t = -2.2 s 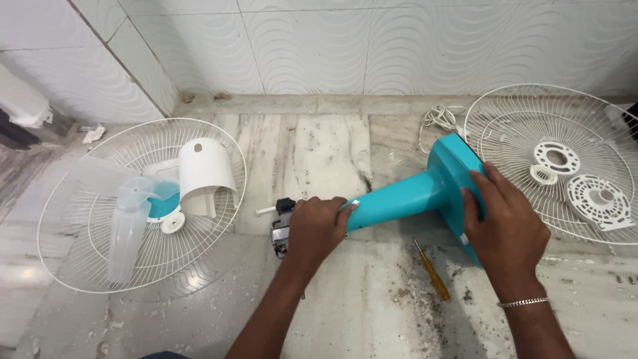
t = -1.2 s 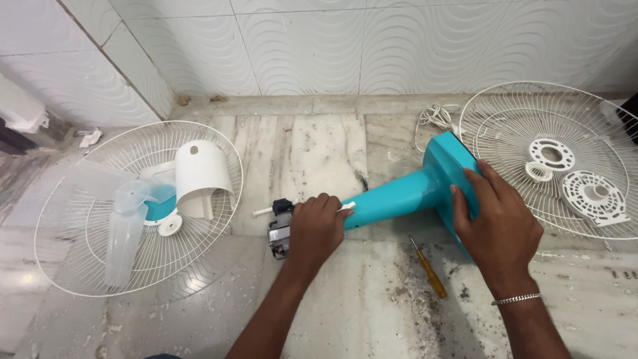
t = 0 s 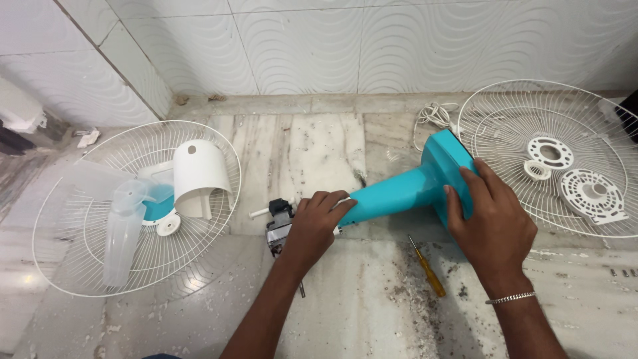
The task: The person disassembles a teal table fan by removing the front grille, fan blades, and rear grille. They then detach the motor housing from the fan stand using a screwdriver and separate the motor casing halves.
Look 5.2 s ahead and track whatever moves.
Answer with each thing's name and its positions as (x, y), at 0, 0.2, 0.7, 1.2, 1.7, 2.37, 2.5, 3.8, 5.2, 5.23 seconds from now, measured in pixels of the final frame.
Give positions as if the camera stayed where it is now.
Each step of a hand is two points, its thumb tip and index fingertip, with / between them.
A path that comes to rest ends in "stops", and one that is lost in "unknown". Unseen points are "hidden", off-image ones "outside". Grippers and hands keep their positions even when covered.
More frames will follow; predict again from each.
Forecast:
left hand: (328, 217)/(352, 201) (327, 217)/(352, 200) (322, 216)/(350, 200) (352, 208)/(336, 203) (344, 201)/(330, 216) (339, 216)/(339, 200) (348, 213)/(334, 207) (320, 217)/(349, 203) (347, 213)/(337, 204) (346, 211)/(335, 206)

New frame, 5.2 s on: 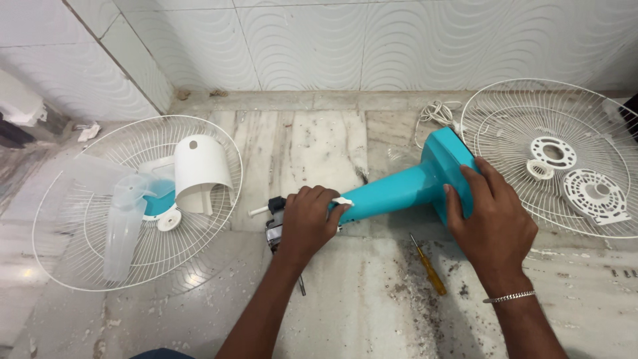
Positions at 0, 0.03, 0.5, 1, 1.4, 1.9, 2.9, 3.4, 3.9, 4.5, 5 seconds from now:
left hand: (347, 208)/(338, 199) (347, 207)/(336, 201) (347, 199)/(332, 217) (334, 212)/(352, 184) (345, 200)/(336, 205) (324, 192)/(314, 177) (322, 236)/(300, 196) (332, 238)/(311, 206) (327, 234)/(310, 209) (324, 236)/(315, 214) (326, 242)/(318, 221)
right hand: (450, 187)/(465, 169) (450, 187)/(465, 170) (449, 187)/(464, 170) (450, 187)/(465, 170) (450, 187)/(465, 170) (449, 189)/(463, 171) (445, 192)/(460, 163) (348, 199)/(368, 194) (329, 201)/(350, 201) (334, 207)/(341, 194) (343, 212)/(344, 192)

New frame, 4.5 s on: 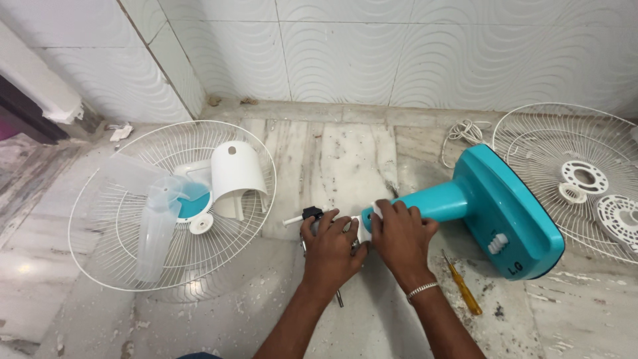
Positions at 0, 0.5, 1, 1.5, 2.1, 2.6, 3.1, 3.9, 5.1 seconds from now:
left hand: (364, 246)/(356, 224) (367, 252)/(358, 232) (365, 245)/(359, 232) (365, 245)/(359, 232) (366, 244)/(359, 229) (366, 245)/(359, 228) (366, 239)/(358, 224) (360, 235)/(355, 220) (369, 216)/(366, 202)
right hand: (374, 218)/(381, 206) (386, 223)/(388, 204) (369, 223)/(391, 226) (382, 225)/(381, 214) (383, 215)/(393, 209) (380, 227)/(374, 214) (382, 219)/(399, 201) (374, 225)/(380, 207) (388, 210)/(385, 201)

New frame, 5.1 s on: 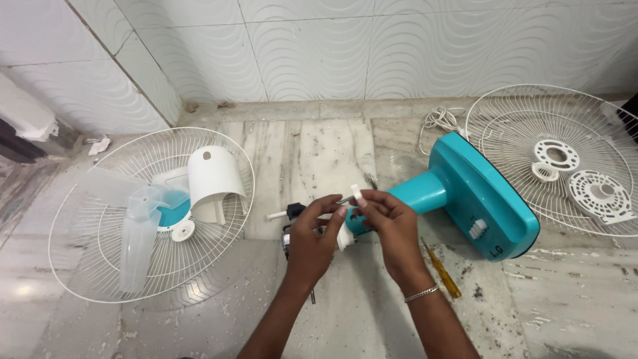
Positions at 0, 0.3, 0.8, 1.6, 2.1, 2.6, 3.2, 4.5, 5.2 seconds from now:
white wing knob bolt: (355, 195) (342, 202) (337, 213) (492, 177) (596, 220) outside outside hidden (607, 263)
left hand: (343, 210)/(340, 196) (332, 206)/(333, 206) (326, 209)/(329, 207) (338, 220)/(330, 191) (346, 229)/(334, 200) (347, 233)/(340, 212) stops
right hand: (362, 203)/(360, 194) (342, 216)/(348, 184) (341, 229)/(341, 196) (473, 193)/(504, 156) (570, 235)/(601, 208) (611, 222)/outside outside (582, 264)/(593, 258) (583, 269)/(611, 263)

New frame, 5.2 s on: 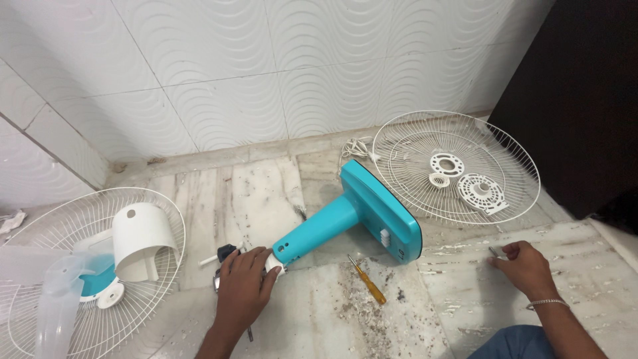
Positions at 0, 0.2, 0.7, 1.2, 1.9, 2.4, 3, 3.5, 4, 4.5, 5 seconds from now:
left hand: (277, 270)/(268, 251) (277, 270)/(269, 250) (262, 263)/(246, 242) (261, 265)/(249, 249) (263, 267)/(252, 252) (260, 266)/(246, 244) (278, 276)/(262, 250) (282, 279)/(264, 253) (285, 273)/(262, 250) (277, 269)/(262, 246) (286, 274)/(267, 255)
right hand: (489, 261)/(508, 252) (490, 260)/(509, 251) (517, 236)/(526, 238) (524, 209)/(527, 206) (316, 237)/(319, 229) (296, 266)/(304, 248) (308, 262)/(317, 236) (330, 261)/(312, 220) (321, 269)/(312, 223) (345, 262)/(343, 247) (348, 252)/(346, 244)

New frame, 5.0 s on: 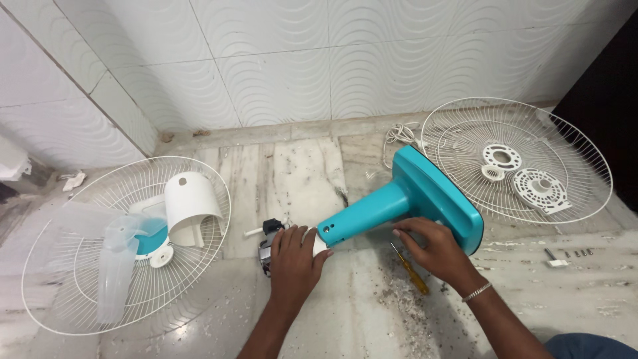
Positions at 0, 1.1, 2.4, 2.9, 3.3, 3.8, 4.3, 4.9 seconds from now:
teal fan stand with motor: (382, 206) (382, 205) (382, 209) (382, 205) (378, 203) (372, 196) stops
yellow-handled screwdriver: (412, 271) (401, 268) (403, 284) stops
right hand: (398, 235)/(395, 227) (399, 273)/(394, 261) (392, 241)/(399, 224) (454, 215)/(456, 206) (448, 218)/(478, 191) (437, 212)/(460, 183) (429, 216)/(455, 193) (356, 248)/(362, 236)

